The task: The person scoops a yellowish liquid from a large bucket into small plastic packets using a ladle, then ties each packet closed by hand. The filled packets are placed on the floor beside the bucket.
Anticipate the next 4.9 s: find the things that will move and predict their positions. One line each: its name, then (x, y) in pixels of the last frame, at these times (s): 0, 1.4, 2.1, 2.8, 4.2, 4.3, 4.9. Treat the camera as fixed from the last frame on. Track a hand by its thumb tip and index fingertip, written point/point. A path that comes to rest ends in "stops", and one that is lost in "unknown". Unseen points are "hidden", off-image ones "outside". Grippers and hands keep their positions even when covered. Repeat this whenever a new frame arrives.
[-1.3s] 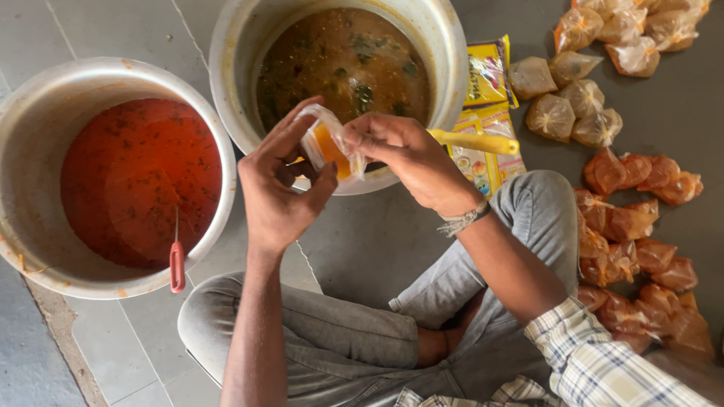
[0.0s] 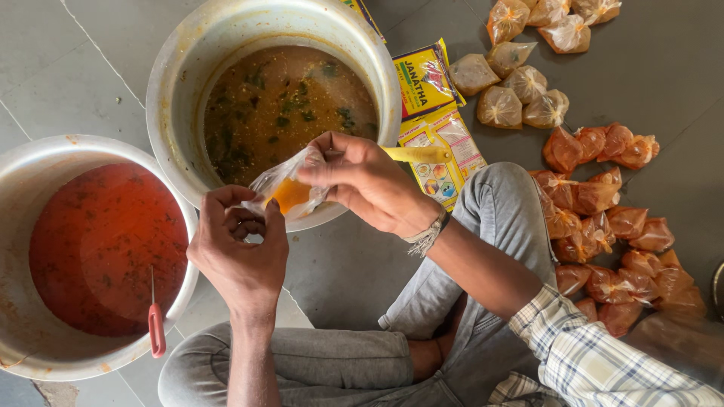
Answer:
small clear plastic packet of yellow liquid: (288, 189) (301, 209) (307, 214) (305, 220) (319, 234) (311, 211) (311, 237)
left hand: (271, 205)/(252, 196) (254, 210)/(238, 196) (265, 227)/(250, 202) (261, 232)/(253, 212) (289, 242)/(285, 226) (281, 239)/(280, 225) (268, 250)/(280, 239)
right hand: (310, 172)/(311, 159) (340, 184)/(332, 175) (340, 211)/(343, 198) (345, 199)/(342, 196) (353, 218)/(355, 220) (345, 208)/(349, 204) (344, 227)/(349, 224)

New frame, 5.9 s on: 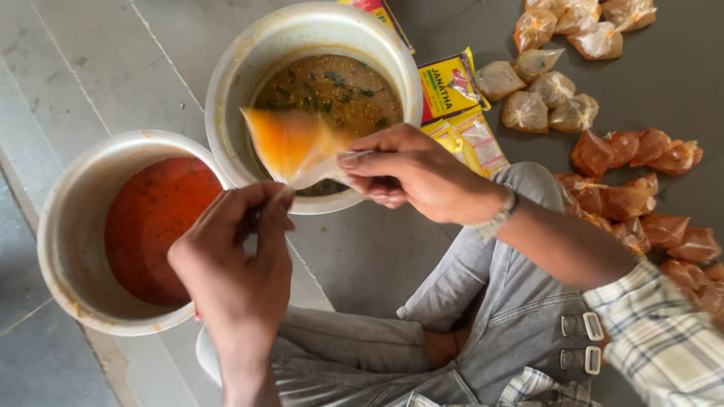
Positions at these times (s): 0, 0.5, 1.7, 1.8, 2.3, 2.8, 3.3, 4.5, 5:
small clear plastic packet of yellow liquid: (296, 145) (369, 253) (349, 238) (348, 236) (330, 234) (341, 234) (324, 233) (330, 242) (328, 243)
left hand: (279, 207)/(282, 197) (332, 255)/(335, 252) (321, 233)/(322, 233) (321, 232)/(320, 235) (313, 227)/(321, 227) (316, 246)/(311, 229) (298, 232)/(292, 218) (309, 233)/(266, 200) (312, 231)/(284, 197)
right hand: (360, 165)/(374, 189) (381, 234)/(406, 238) (337, 218)/(345, 226) (338, 217)/(350, 223) (358, 231)/(357, 227) (348, 229)/(339, 232) (333, 219)/(307, 220) (325, 238)/(315, 230) (317, 228)/(312, 218)

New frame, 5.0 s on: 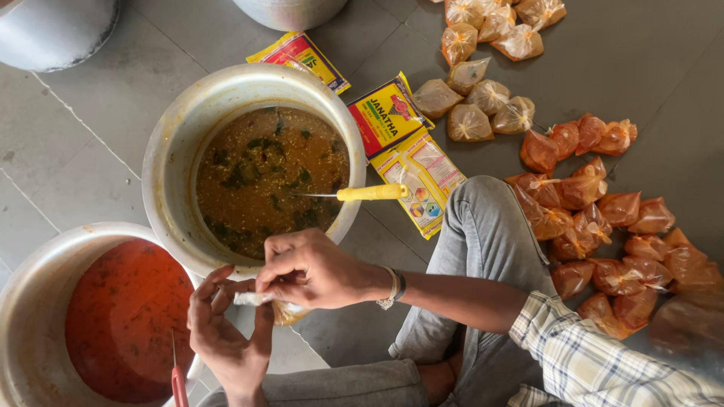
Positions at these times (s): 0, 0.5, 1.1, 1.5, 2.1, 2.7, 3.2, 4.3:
small clear plastic packet of yellow liquid: (283, 308) (271, 290) (269, 284) (261, 280) (266, 292) (267, 270) (256, 277) (265, 276)
left hand: (266, 298)/(226, 274) (270, 282)/(240, 291) (261, 279)/(234, 291) (259, 282)/(237, 289) (263, 289)/(260, 290) (264, 285)/(252, 281) (240, 289)/(243, 301) (246, 290)/(257, 301)
right hand: (267, 297)/(258, 289) (269, 276)/(266, 266) (267, 276)/(257, 270) (289, 295)/(269, 273) (290, 280)/(275, 277) (281, 264)/(270, 264) (284, 263)/(253, 264) (289, 268)/(263, 247)

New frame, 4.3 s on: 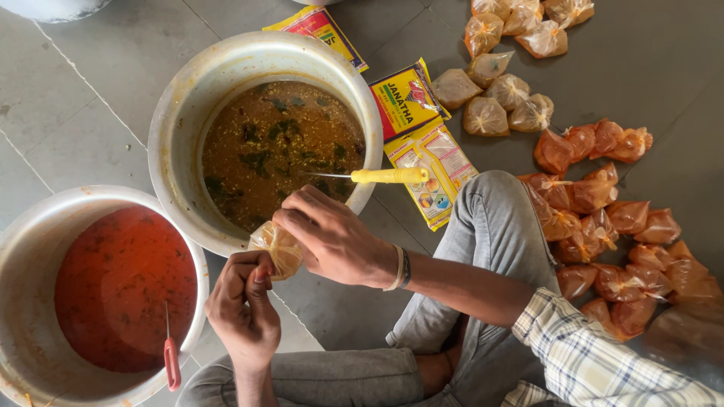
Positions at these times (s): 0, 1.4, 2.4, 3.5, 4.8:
small clear plastic packet of yellow liquid: (277, 249) (288, 260) (285, 256) (291, 266) (279, 253)
left hand: (258, 261)/(267, 273) (244, 267)/(261, 270) (265, 274)/(257, 263) (267, 262)/(241, 250) (265, 257)/(257, 261)
right hand: (302, 244)/(279, 219) (277, 280)/(284, 262) (274, 248)/(273, 236) (285, 265)/(272, 254) (276, 234)/(265, 227)

